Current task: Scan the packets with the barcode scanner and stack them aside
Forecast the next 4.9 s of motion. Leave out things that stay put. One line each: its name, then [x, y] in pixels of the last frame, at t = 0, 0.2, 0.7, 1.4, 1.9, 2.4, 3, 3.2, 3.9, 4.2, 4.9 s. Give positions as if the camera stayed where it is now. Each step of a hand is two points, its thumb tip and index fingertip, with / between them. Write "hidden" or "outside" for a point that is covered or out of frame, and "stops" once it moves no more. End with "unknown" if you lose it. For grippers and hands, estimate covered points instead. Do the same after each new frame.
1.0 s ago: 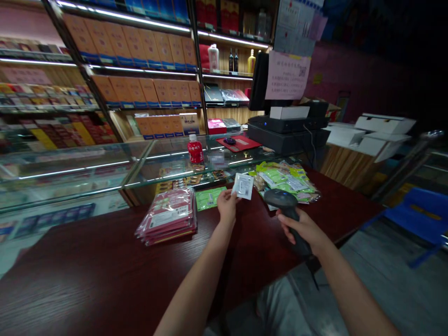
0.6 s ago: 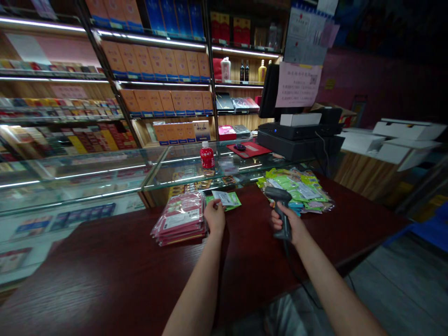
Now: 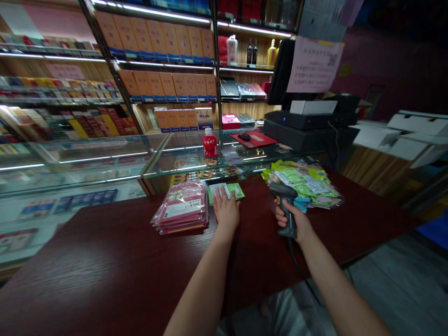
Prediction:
black barcode scanner: [286, 205] [287, 206] [294, 207] [323, 206] [325, 206] [325, 207] [303, 214] [303, 216] [309, 206] stops
green packet: hidden hidden hidden hidden [278, 170] [282, 169] [264, 181] [263, 180] [264, 181] [260, 183] [236, 191]
left hand: [238, 203]/[233, 192] [237, 202]/[230, 195] [241, 199]/[237, 191] [290, 175]/[284, 175] [289, 178]/[280, 174] [279, 176]/[276, 177] [262, 188]/[258, 190] [260, 189]/[257, 189] [261, 188]/[257, 189] [258, 188]/[254, 190] [235, 195]/[232, 193]
right hand: [282, 202]/[278, 202] [282, 202]/[278, 203] [287, 202]/[285, 203] [319, 201]/[315, 201] [321, 201]/[316, 201] [320, 201]/[316, 202] [293, 213]/[292, 212] [292, 216]/[293, 218] [303, 201]/[297, 203] stops

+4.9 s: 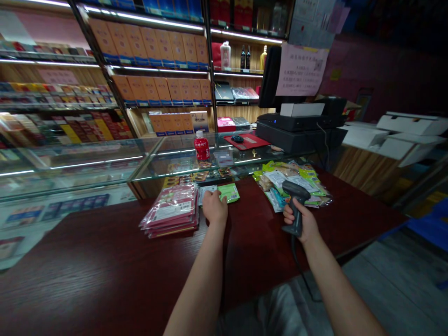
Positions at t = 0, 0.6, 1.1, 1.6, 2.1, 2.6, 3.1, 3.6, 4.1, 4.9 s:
black barcode scanner: [296, 203] [296, 204] [301, 204] [305, 203] [303, 204] [298, 204] [291, 214] [293, 219] [292, 210] [289, 203]
white packet: [275, 178] [275, 178] [275, 178] [275, 175] [266, 175] [252, 186] [255, 189] [255, 190] [255, 189] [245, 188]
left hand: [226, 197]/[223, 195] [229, 199]/[231, 193] [250, 195]/[253, 189] [279, 178]/[272, 183] [267, 179]/[260, 179] [251, 191]/[244, 188] [250, 191]/[247, 187] [249, 192]/[248, 187] [249, 192]/[245, 187] [242, 191]/[240, 187]
right hand: [292, 199]/[288, 201] [292, 200]/[288, 202] [295, 200]/[292, 201] [299, 198]/[296, 199] [299, 199]/[295, 200] [291, 200]/[289, 201] [283, 221]/[283, 216] [284, 228]/[287, 225] [283, 209]/[282, 210] [285, 199]/[280, 200]

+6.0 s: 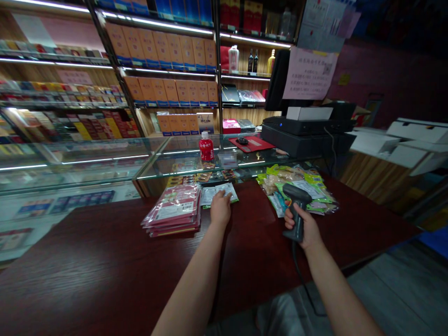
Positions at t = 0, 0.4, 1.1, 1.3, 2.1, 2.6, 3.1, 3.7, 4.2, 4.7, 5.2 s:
black barcode scanner: [298, 207] [312, 212] [323, 219] [323, 219] [297, 214] [291, 221] [295, 219] [303, 210] [301, 211] stops
green packet: [283, 187] [283, 187] [290, 188] [289, 187] [253, 187] [252, 188] [252, 188] [252, 189] [233, 185] [220, 192] [210, 193]
left hand: [229, 201]/[234, 194] [246, 201]/[250, 193] [286, 191]/[279, 189] [283, 191]/[280, 190] [252, 195]/[246, 192] [251, 197]/[245, 192] [251, 196]/[245, 193] [251, 196]/[245, 193] [232, 192]/[227, 189] [222, 197]/[219, 195] [231, 199]/[226, 194]
right hand: [293, 204]/[288, 204] [307, 207]/[302, 207] [318, 215]/[311, 213] [317, 215]/[312, 213] [289, 213]/[286, 211] [281, 223]/[282, 223] [286, 219]/[285, 219] [299, 206]/[292, 206] [295, 207]/[291, 208] stops

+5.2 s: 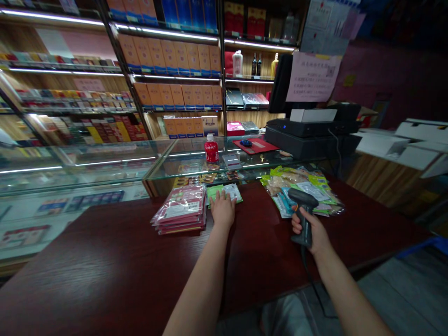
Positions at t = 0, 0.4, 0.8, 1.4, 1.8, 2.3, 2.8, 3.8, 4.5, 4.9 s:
black barcode scanner: [305, 213] [306, 213] [327, 216] [327, 215] [326, 216] [318, 216] [289, 220] [300, 208] [301, 211] [302, 211]
light blue packet: [286, 199] [286, 199] [286, 199] [290, 190] [291, 187] [260, 188] [254, 187] [252, 189] [230, 191] [230, 190]
left hand: [235, 199]/[231, 194] [231, 198]/[225, 194] [257, 202]/[258, 193] [296, 199]/[282, 193] [292, 195]/[285, 197] [259, 195]/[250, 200] [253, 195]/[246, 200] [252, 194]/[245, 200] [225, 193]/[222, 196] [232, 199]/[237, 193]
right hand: [299, 209]/[294, 209] [301, 209]/[296, 209] [320, 211]/[315, 211] [321, 211]/[317, 211] [320, 211]/[316, 211] [311, 211]/[308, 211] [280, 220]/[281, 221] [296, 205]/[291, 208] stops

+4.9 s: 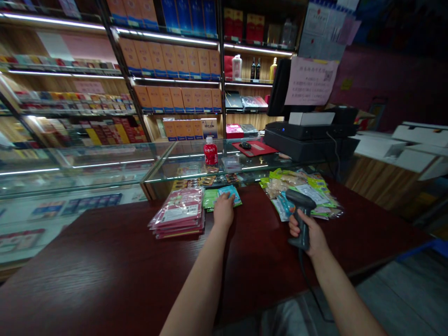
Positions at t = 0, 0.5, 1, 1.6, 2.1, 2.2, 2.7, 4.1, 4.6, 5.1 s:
black barcode scanner: [302, 215] [306, 214] [317, 216] [317, 217] [308, 217] [302, 215] [283, 213] [296, 214] stops
light blue packet: [284, 203] [284, 203] [284, 203] [287, 199] [259, 194] [258, 192] [258, 193] [225, 190] [221, 193] [213, 195]
left hand: [232, 202]/[236, 195] [236, 201]/[241, 195] [278, 203]/[280, 202] [274, 193]/[271, 197] [259, 201]/[250, 196] [256, 199]/[250, 196] [255, 202]/[249, 199] [224, 192]/[219, 192] [234, 201]/[232, 194] [232, 202]/[224, 195]
right hand: [297, 211]/[293, 211] [300, 210]/[296, 211] [311, 212]/[308, 213] [312, 211]/[308, 213] [300, 212]/[296, 212] [293, 212]/[290, 212] [275, 214]/[274, 211] [288, 211]/[285, 212] stops

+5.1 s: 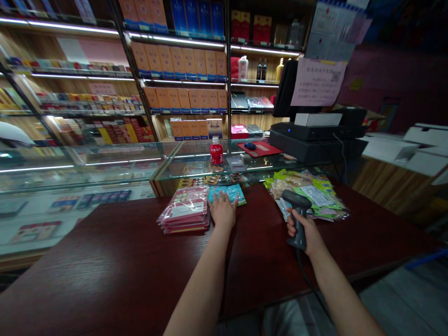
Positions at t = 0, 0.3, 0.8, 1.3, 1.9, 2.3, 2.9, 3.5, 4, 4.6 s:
black barcode scanner: [299, 214] [300, 213] [310, 214] [325, 218] [324, 218] [320, 219] [304, 223] [307, 216] stops
light blue packet: [293, 201] [293, 201] [293, 201] [293, 201] [287, 195] [276, 192] [265, 188] [265, 189] [265, 189] [229, 187]
left hand: [237, 200]/[229, 194] [235, 199]/[225, 193] [253, 202]/[246, 192] [288, 202]/[285, 198] [282, 194]/[277, 199] [269, 198]/[262, 198] [261, 197]/[259, 195] [261, 196]/[259, 196] [262, 196]/[260, 196] [229, 191]/[227, 190]
right hand: [292, 211]/[290, 212] [292, 211]/[290, 212] [304, 210]/[301, 210] [320, 214]/[315, 214] [319, 212]/[316, 214] [312, 214]/[310, 214] [293, 222]/[295, 222] [298, 214]/[298, 215] [300, 208]/[299, 210] [301, 209]/[300, 211]

